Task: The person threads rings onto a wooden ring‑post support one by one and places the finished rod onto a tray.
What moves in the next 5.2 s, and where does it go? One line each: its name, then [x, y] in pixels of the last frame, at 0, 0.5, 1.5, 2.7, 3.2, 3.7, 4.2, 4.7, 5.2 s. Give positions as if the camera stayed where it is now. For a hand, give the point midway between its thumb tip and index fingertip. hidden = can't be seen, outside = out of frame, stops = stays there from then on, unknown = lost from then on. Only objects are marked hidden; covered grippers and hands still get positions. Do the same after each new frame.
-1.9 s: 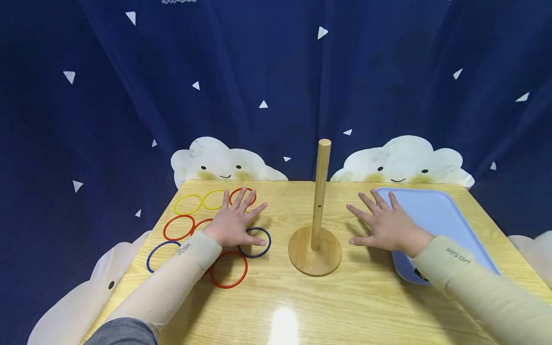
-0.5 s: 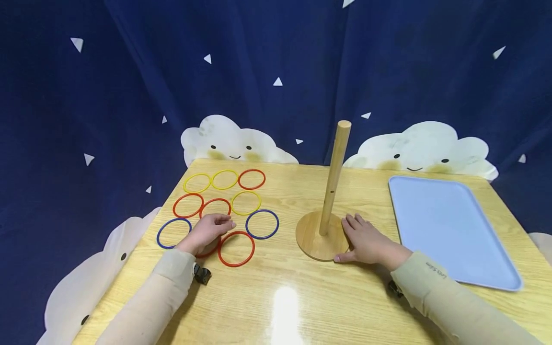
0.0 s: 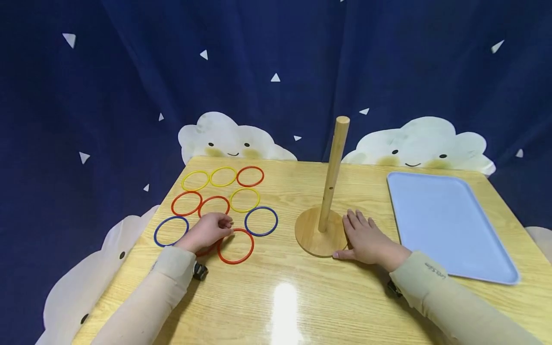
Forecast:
red plastic ring: [235, 246] [236, 246] [249, 247] [298, 138] [329, 129] [334, 135] [336, 134] [326, 168] [322, 216]
left hand: [236, 226] [234, 234] [242, 235] [275, 136] [301, 126] [306, 131] [310, 131] [308, 164] [309, 209]

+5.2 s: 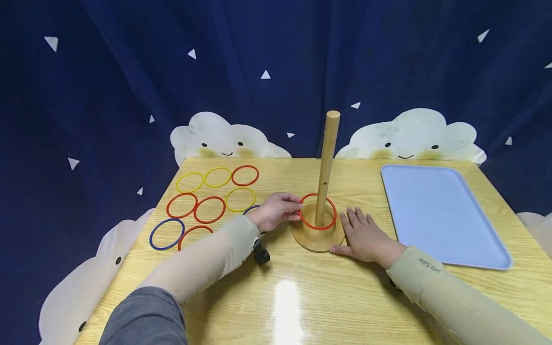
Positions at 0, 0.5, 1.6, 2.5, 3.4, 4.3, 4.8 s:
red plastic ring: [317, 212] [316, 220] [320, 225] stops
blue plastic ring: [258, 218] [258, 218] [258, 218] [258, 218] [258, 221] [257, 232] [264, 214]
left hand: [305, 205] [305, 214] [293, 207] [243, 214] [247, 219] [245, 227] [251, 209]

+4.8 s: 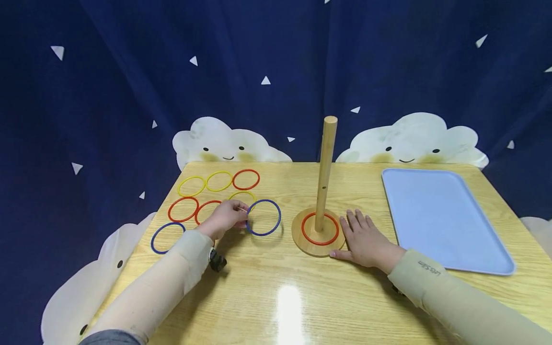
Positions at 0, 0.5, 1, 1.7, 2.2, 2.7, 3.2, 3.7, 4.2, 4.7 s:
blue plastic ring: [264, 218] [273, 184] [277, 137] [310, 121] [321, 156] [321, 187] [319, 209] [315, 222] [317, 223] [319, 225]
left hand: [251, 213] [258, 182] [258, 145] [285, 127] [302, 157] [305, 186] [305, 207] [304, 218] stops

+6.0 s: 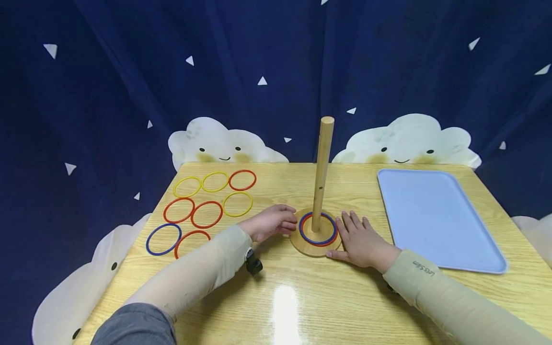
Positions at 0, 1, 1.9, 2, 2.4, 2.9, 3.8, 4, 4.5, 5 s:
red plastic ring: [193, 247] [193, 247] [193, 247] [193, 247] [193, 247] [193, 247] [203, 258] [204, 260] [229, 236] [250, 185]
left hand: [297, 215] [223, 200] [192, 216] [193, 219] [197, 223] [196, 223] [198, 245] [200, 245] [217, 236] [237, 191]

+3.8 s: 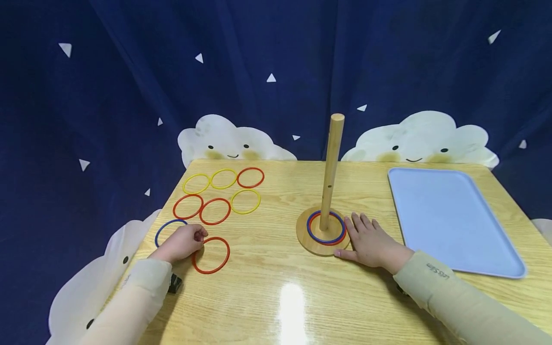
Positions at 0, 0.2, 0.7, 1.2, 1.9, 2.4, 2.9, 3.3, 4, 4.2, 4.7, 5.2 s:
red plastic ring: [210, 255] [212, 256] [237, 234] [258, 182] [314, 112] [327, 137] [324, 189] [322, 216] [324, 223] [325, 225] stops
left hand: [206, 242] [208, 242] [225, 233] [245, 189] [284, 120] [305, 140] [308, 186] [308, 209] [311, 217] [312, 220] stops

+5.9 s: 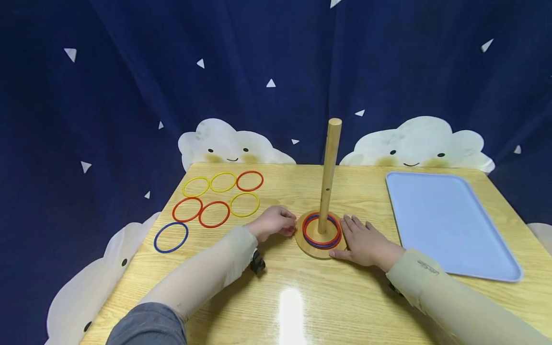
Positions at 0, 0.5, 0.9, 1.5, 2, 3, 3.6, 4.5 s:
blue plastic ring: [172, 237] [172, 237] [172, 237] [172, 237] [172, 237] [165, 239] [212, 179] [304, 114]
left hand: [298, 221] [241, 201] [185, 200] [157, 225] [156, 231] [159, 239] [199, 181] [278, 118]

